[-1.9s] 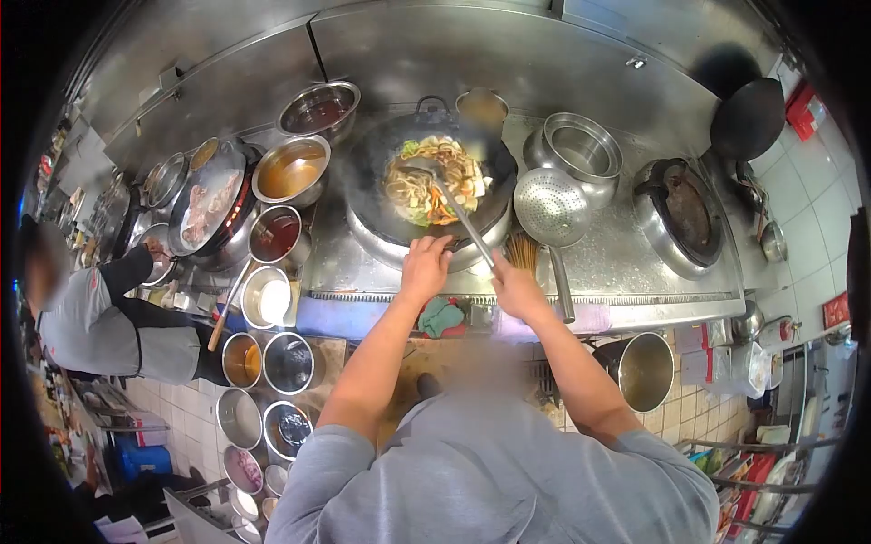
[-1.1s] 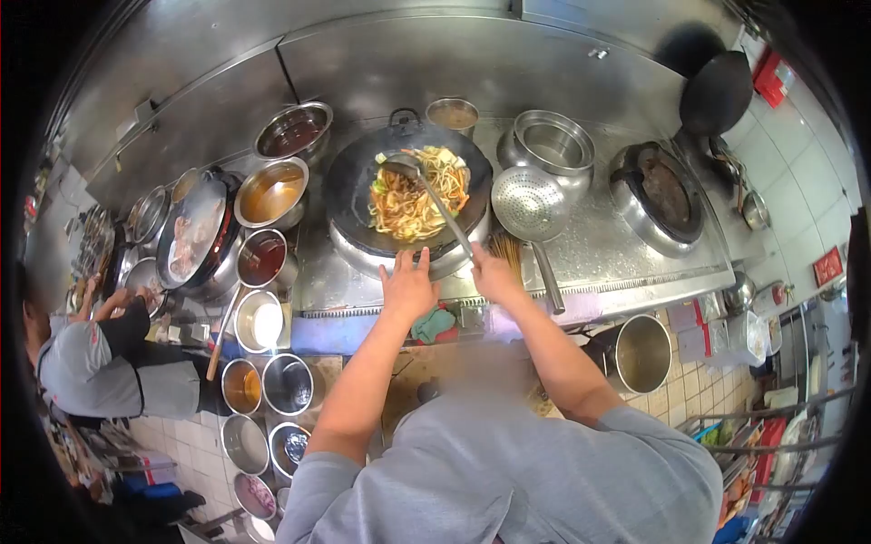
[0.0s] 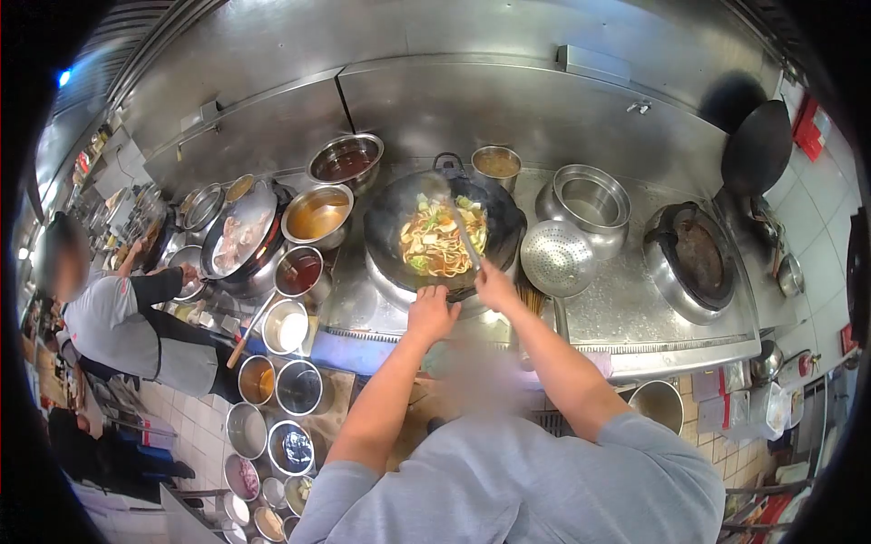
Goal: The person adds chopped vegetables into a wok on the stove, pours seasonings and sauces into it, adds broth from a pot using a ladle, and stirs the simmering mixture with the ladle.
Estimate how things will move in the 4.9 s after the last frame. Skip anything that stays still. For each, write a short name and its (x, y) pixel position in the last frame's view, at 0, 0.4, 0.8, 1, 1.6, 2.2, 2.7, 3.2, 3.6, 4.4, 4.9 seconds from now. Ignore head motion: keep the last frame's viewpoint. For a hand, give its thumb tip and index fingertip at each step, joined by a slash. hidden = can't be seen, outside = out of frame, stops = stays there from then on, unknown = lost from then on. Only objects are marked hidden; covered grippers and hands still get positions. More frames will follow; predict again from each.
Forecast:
steel ladle with wooden handle: (461, 231) (472, 235) (496, 262) (524, 269) (528, 193) (681, 145) (693, 220) (572, 193) (375, 310) outside outside
small metal seasoning spoon: hidden hidden hidden hidden hidden hidden hidden hidden (275, 522) (275, 522) (259, 533)
swivel faucet: (638, 107) (638, 107) (638, 107) (638, 107) (638, 107) (660, 112) (659, 126) (659, 126) hidden hidden hidden
left hand: (456, 305)/(444, 292) (456, 294)/(442, 301) (454, 296)/(440, 301) (454, 296)/(438, 302) (387, 319)/(384, 312) (368, 369)/(370, 368) (416, 361)/(413, 359) (555, 453)/(559, 442) outside outside outside
right hand: (483, 278)/(488, 259) (535, 277)/(509, 254) (537, 335)/(540, 306) (600, 348)/(594, 315) (569, 255)/(566, 237) (663, 164)/(662, 166) (675, 266)/(675, 254) (596, 262)/(584, 243) (475, 365)/(446, 361) (276, 502)/(280, 496) (260, 533)/(259, 535)

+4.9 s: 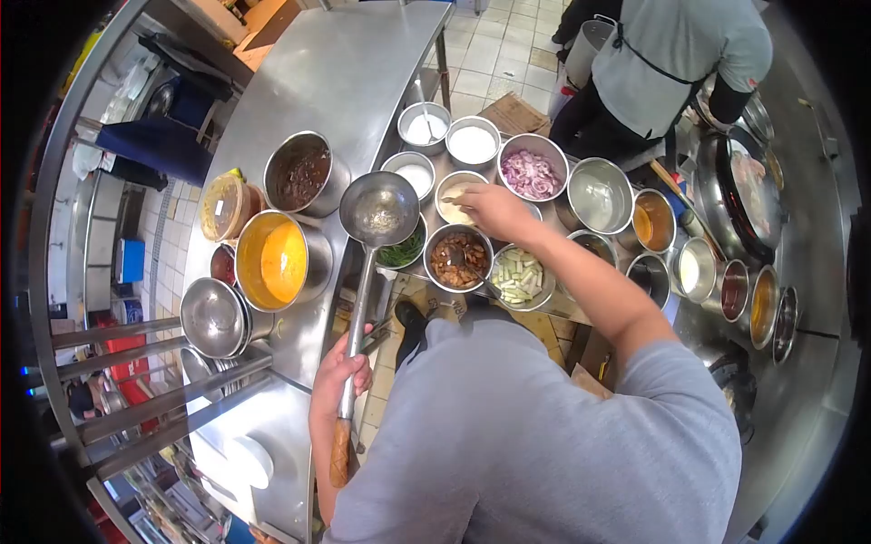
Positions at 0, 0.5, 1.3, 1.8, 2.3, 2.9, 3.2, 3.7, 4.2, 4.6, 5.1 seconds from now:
steel ladle with wooden handle: (362, 299) (371, 275) (383, 269) (379, 230) (384, 249) (382, 259) (360, 318) (365, 328) (370, 298) (393, 270) (587, 375)
small metal seasoning spoon: (460, 199) (493, 187) (474, 184) (490, 140) (499, 147) (483, 144) (434, 167) (425, 182) (461, 167) (477, 204) hidden
left hand: (362, 359)/(368, 328) (371, 332)/(379, 302) (387, 317)/(391, 289) (368, 302)/(385, 266) (388, 298)/(393, 271) (373, 312)/(391, 285) (361, 380)/(370, 351) (371, 380)/(378, 351) (373, 347)/(381, 321) (397, 296)/(411, 277) (570, 411)/(585, 383)
right hand: (468, 209)/(462, 204) (509, 179)/(507, 175) (509, 173)/(506, 173) (503, 139)/(502, 136) (517, 140)/(515, 139) (505, 139)/(504, 137) (446, 159)/(446, 157) (434, 173)/(433, 171) (481, 151)/(480, 151) (523, 237)/(530, 231) (532, 463)/(537, 432)

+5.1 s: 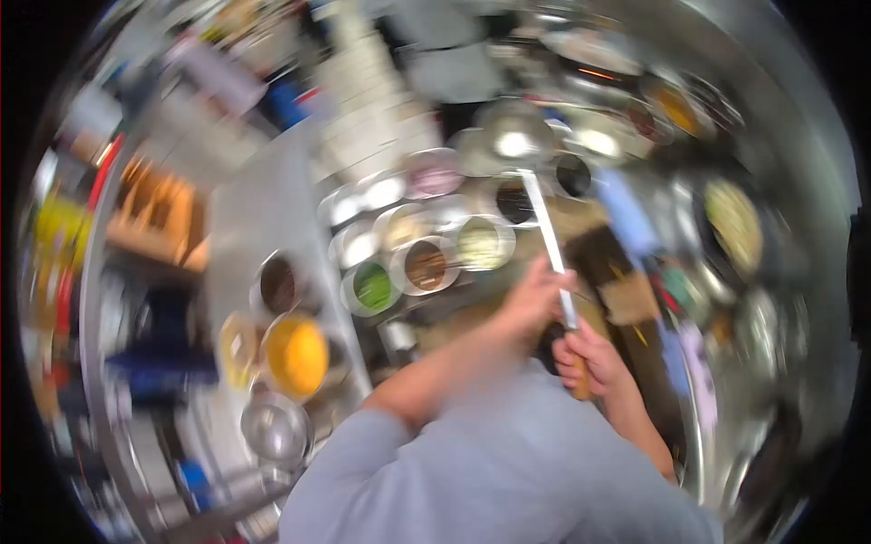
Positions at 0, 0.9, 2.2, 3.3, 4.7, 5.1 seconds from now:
steel ladle with wooden handle: (547, 238) (750, 265) (762, 237) (772, 305) (815, 408) (795, 427)
perforated steel skimmer: (757, 333) (757, 333) (757, 333) (757, 333) (769, 357) (780, 373)
left hand: (566, 275)/(562, 252) (527, 324)/(525, 326) (701, 258)/(699, 255) (721, 247)/(723, 238) (777, 317)/(779, 315) (801, 315)/(809, 320)
right hand: (574, 334)/(559, 312) (744, 293)/(739, 292) (749, 260)/(749, 256) (750, 378)/(758, 368) (805, 435)/(803, 435) (775, 455)/(776, 452)

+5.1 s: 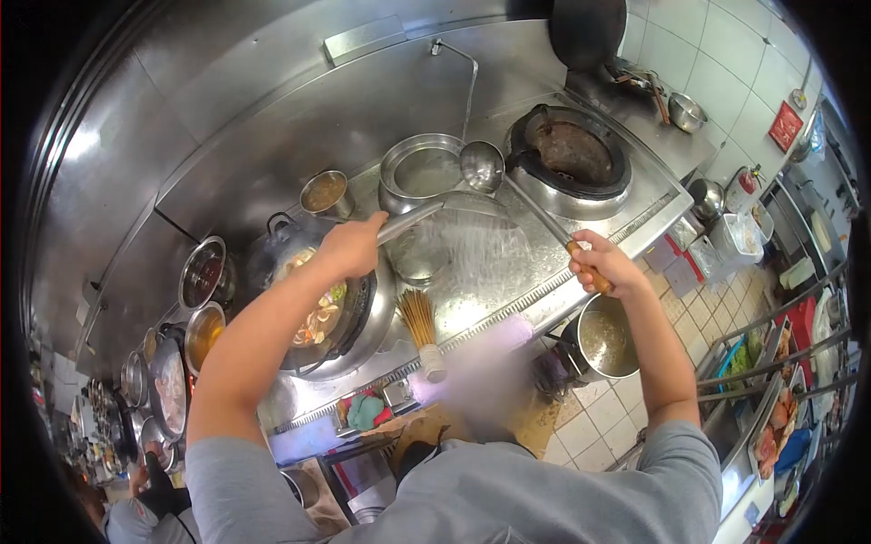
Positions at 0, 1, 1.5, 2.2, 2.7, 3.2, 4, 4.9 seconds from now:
steel ladle with wooden handle: (533, 209) (451, 180) (489, 257) (513, 260) (445, 181) (408, 182) (241, 438) (243, 427)
perforated steel skimmer: (465, 215) (435, 247) (470, 230) (424, 252) stops
left hand: (369, 250)/(380, 219) (448, 315)/(449, 317) (476, 280)/(474, 284) (462, 321)/(465, 324) (385, 462)/(387, 459) (424, 530)/(425, 535) (411, 526)/(410, 527) (400, 524)/(403, 523)
right hand: (573, 252)/(569, 242) (482, 188)/(482, 192) (517, 302)/(513, 289) (553, 304)/(545, 295) (461, 218)/(463, 206) (439, 189)/(438, 193) (282, 425)/(275, 432) (307, 444)/(293, 422)

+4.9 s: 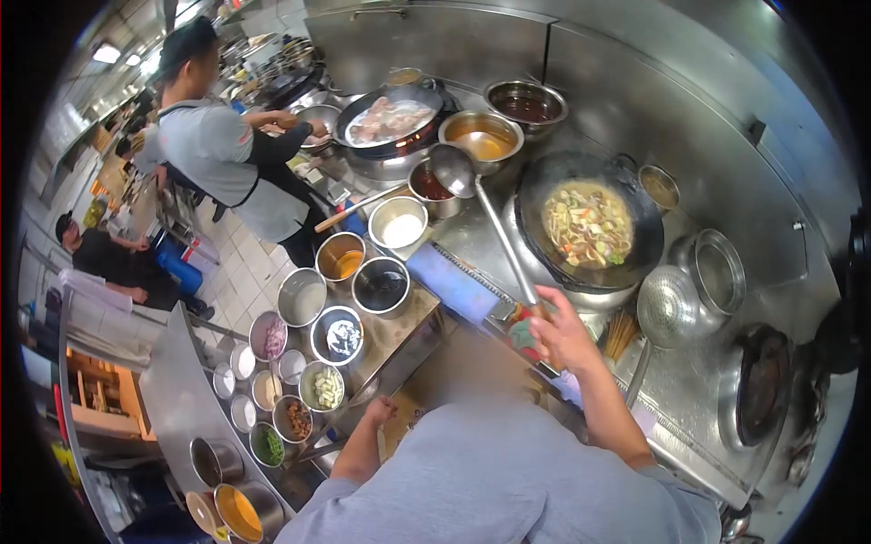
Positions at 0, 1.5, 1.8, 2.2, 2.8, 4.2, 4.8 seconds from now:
steel ladle with wooden handle: (499, 238) (628, 258) (600, 243) (602, 285) (602, 300) (573, 316) (572, 316)
left hand: (395, 403)/(397, 405) (560, 314)/(576, 271) (557, 314)/(575, 273) (555, 312)/(574, 274) (552, 308)/(570, 274) (548, 306)/(567, 272) (545, 306)/(555, 293)
right hand: (535, 320)/(537, 291) (620, 297)/(628, 284) (591, 288)/(604, 270) (615, 371)/(624, 342) (558, 384)/(559, 389) (522, 399)/(521, 401) (526, 402)/(525, 406)

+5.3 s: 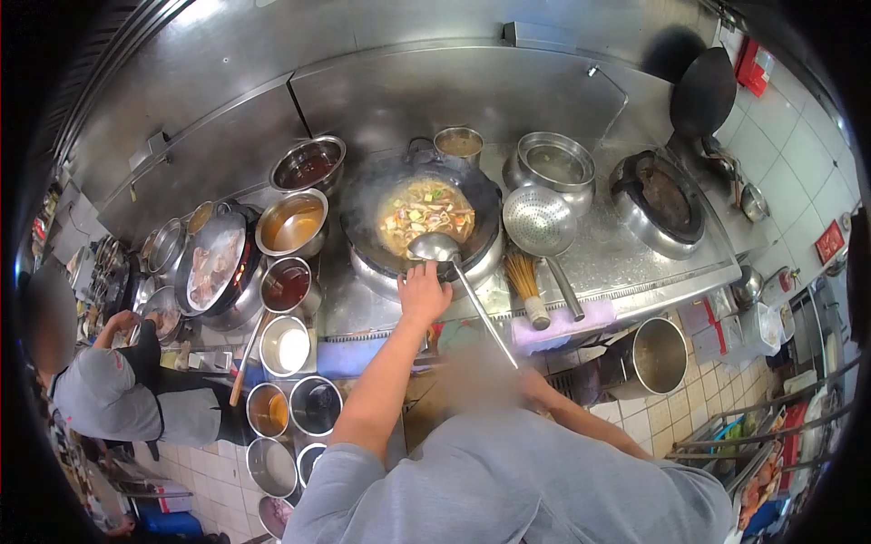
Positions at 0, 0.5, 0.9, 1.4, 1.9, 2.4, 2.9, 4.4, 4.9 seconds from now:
steel ladle with wooden handle: (471, 294) (575, 258) (573, 282) stops
left hand: (446, 287)/(437, 274) (456, 273)/(443, 279) stops
right hand: (507, 383)/(512, 386) (588, 333)/(596, 334) (588, 334)/(598, 333) (573, 415)/(571, 420) (562, 385)/(559, 389) (545, 407)/(547, 412) (547, 405)/(547, 412) (546, 399)/(548, 402) (551, 403)/(552, 404)

